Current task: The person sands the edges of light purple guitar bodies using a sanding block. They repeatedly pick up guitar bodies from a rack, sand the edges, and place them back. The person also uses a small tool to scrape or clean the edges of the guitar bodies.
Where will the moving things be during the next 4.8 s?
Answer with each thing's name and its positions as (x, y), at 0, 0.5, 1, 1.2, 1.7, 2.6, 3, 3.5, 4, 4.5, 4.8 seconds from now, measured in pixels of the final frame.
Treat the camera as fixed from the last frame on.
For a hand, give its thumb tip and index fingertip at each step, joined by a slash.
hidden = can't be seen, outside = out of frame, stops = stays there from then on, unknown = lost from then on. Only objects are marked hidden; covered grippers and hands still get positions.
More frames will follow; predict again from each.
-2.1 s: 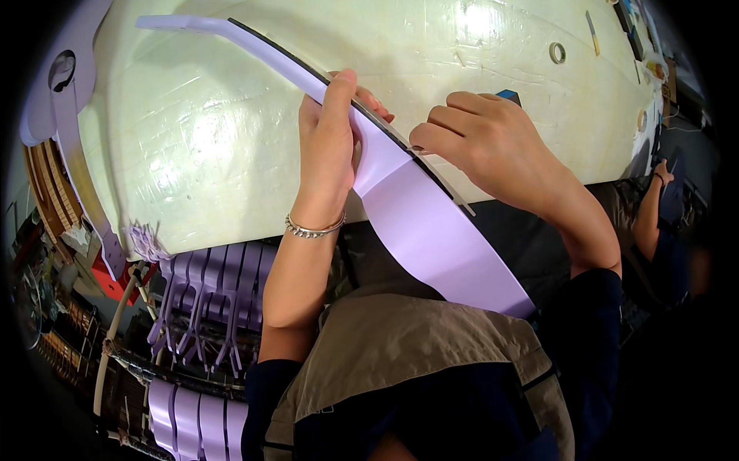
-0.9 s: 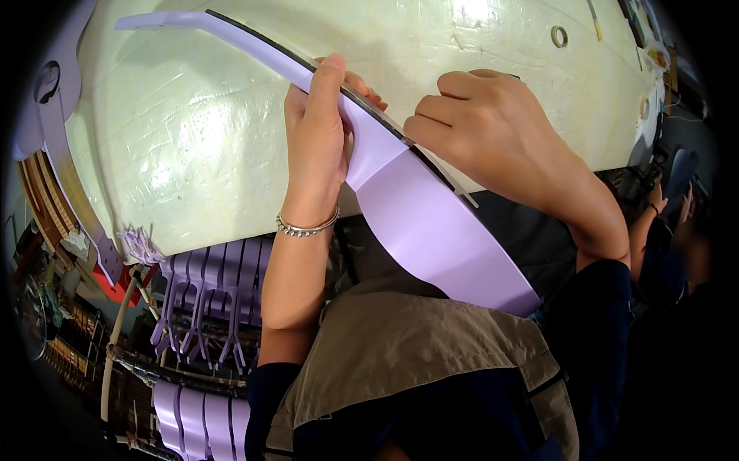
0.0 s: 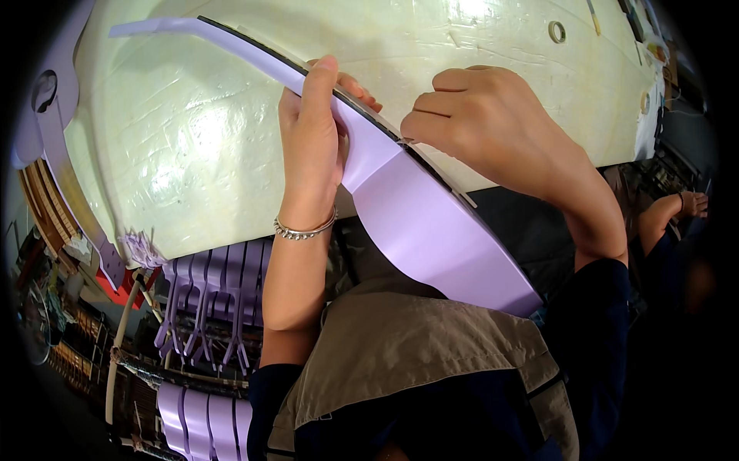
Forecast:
light purple ukulele: (398, 201) (399, 200) (409, 195) (417, 192) (413, 174) (406, 171) (405, 171) (404, 176) (408, 183) (403, 184) (410, 188)
yellow-handled scraper blade: (408, 142) (464, 126) (509, 116) (496, 83) outside outside outside (381, 27) (434, 83) (480, 141) outside
left hand: (328, 57)/(341, 76) (330, 57)/(345, 78) (384, 103)/(343, 73) (398, 125)/(353, 82) (361, 89)/(347, 64) (334, 93)/(360, 62) (326, 91)/(368, 66) (320, 92)/(401, 113) (308, 87)/(360, 64) (306, 85)/(358, 60) (400, 114)/(338, 62)
right hand: (447, 138)/(439, 132) (447, 141)/(438, 123) (470, 115)/(459, 120) (482, 65)/(483, 43) outside outside (280, 15)/(261, 13) (350, 50)/(343, 47) (403, 97)/(387, 84) (451, 145)/(429, 128) (504, 13)/(508, 3)

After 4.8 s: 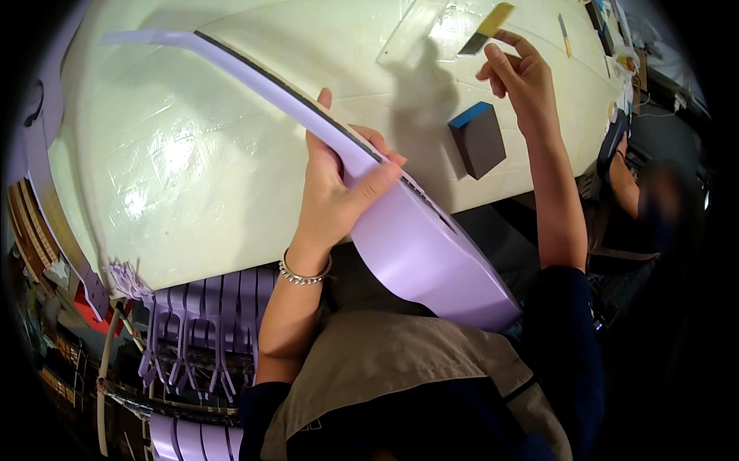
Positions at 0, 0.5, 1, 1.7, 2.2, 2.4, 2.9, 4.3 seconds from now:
light purple ukulele: (398, 219) (392, 223) (394, 219) (395, 215) (391, 208) (387, 211) (340, 240) outside
dark sanding block with blue end: (477, 139) (458, 138) (441, 157) (408, 137) (262, 37) (279, 56) (416, 47) (472, 111)
left hand: (391, 153)/(327, 97) (330, 124)/(325, 100) (316, 121)/(336, 94) (315, 122)/(342, 99) (326, 128)/(343, 100) (318, 134)/(342, 103) (212, 113)/(251, 93) (304, 24)/(325, 21)
right hand: (483, 48)/(487, 36) (456, 178)/(457, 96) (435, 181)/(433, 121) (394, 140)/(391, 87) (229, 9)/outside (238, 29)/(268, 3) (421, 3)/outside (459, 110)/(475, 96)

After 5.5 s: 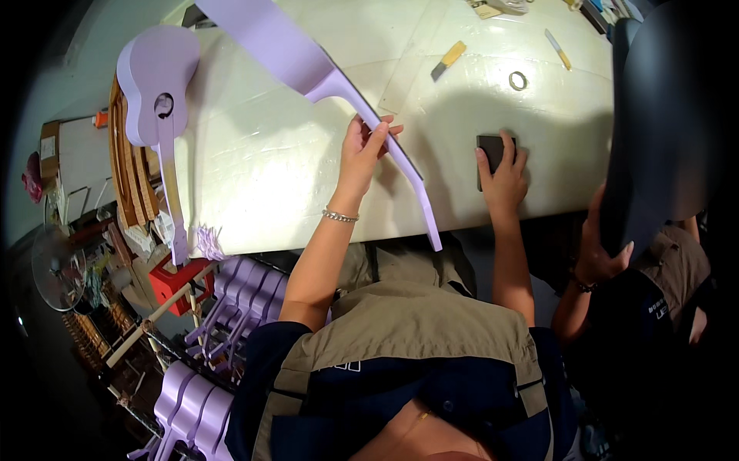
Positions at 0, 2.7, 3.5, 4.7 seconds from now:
light purple ukulele: (303, 67) (319, 86) stops
dark sanding block with blue end: (493, 159) (371, 89) (399, 119) (497, 163)
left hand: (381, 124)/(378, 113) (302, 13)/(308, 18) (309, 12)/(313, 20) (298, 20)/(299, 23)
right hand: (480, 153)/(506, 135) (352, 77)/(371, 56) (384, 104)/(396, 85) (455, 61)/(460, 65)

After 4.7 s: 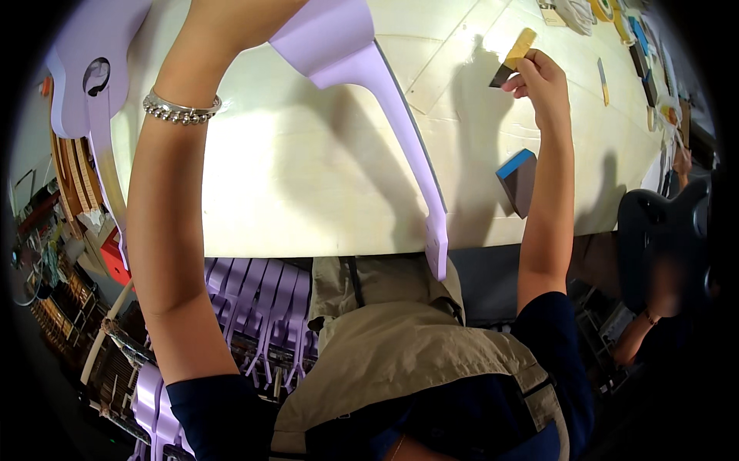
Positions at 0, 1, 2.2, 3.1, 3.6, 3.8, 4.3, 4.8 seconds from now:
light purple ukulele: (346, 58) (354, 65) outside (80, 353) (114, 411) (115, 399) (114, 379) (110, 370)
yellow-handled scraper blade: (513, 58) (440, 29) (505, 84) stops
left hand: outside outside (409, 85)/(424, 63) unknown
right hand: (509, 59)/(508, 62) (410, 48)/(402, 36) (428, 180)/(435, 138) (154, 246)/(155, 245) (132, 212)/(132, 206) (135, 211)/(134, 203) (162, 202)/(156, 186) (174, 201)/(170, 180)

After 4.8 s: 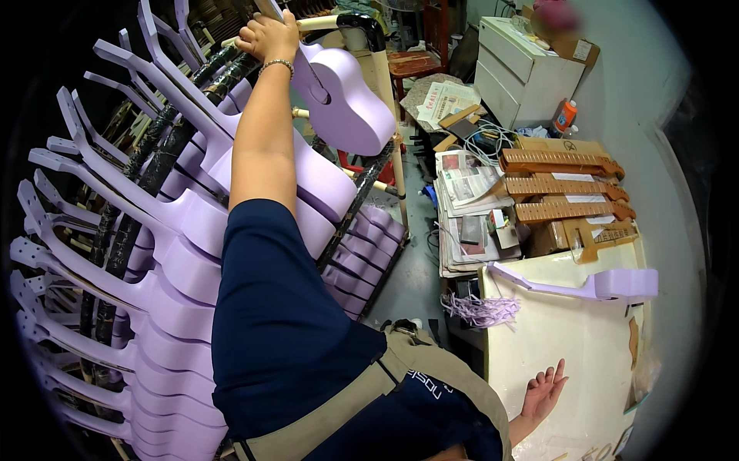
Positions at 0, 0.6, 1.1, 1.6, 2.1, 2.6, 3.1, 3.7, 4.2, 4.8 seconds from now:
light purple ukulele with taped fretboard: (314, 175) (314, 175) (307, 144) (551, 350) (513, 389) (513, 382) (525, 365) (524, 371) (521, 369) (519, 365)
left hand: (288, 12)/(259, 20) (171, 38)/(137, 36) outside (621, 119)/(605, 132) (573, 422)/(581, 395) (572, 411)/(580, 385) (570, 359)/(571, 348) (566, 367)/(570, 357) (563, 361)/(566, 349) (566, 366)/(571, 355)
right hand: (567, 377)/(563, 359) (566, 366)/(563, 348) (559, 381)/(556, 365) (544, 440)/(543, 409) outside/(526, 444) outside/(528, 441) outside/(535, 444) outside/(533, 449) outside/(534, 450) outside/(530, 446)

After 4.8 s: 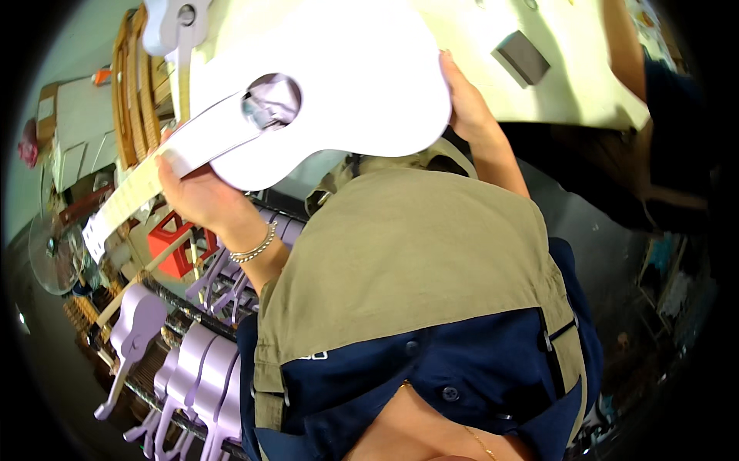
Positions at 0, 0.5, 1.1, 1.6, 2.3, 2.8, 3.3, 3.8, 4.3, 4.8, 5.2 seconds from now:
light purple ukulele with taped fretboard: (291, 97) (299, 135) (271, 103) (260, 133) (285, 159) (294, 138) (288, 119) (308, 79) (281, 88) (286, 93) (297, 101)
left hand: (156, 162)/(163, 133) (150, 150)/(144, 122) (160, 207)/(129, 147) (166, 208)/(170, 184) (247, 173)/(260, 151) (192, 191)/(198, 173) (168, 176)/(158, 160) (248, 83)/(208, 31) (170, 133)/(183, 115) (173, 149)/(191, 127) (185, 131)/(198, 106)
right hand: (446, 51)/(414, 53) (452, 72)/(427, 85) (417, 92)/(419, 64) (391, 106)/(399, 43) (362, 197)/(322, 76) (389, 119)/(391, 42) (394, 113)/(413, 31) (372, 119)/(396, 17) (454, 68)/(413, 56) (458, 69)/(411, 58) (471, 75)/(433, 61)

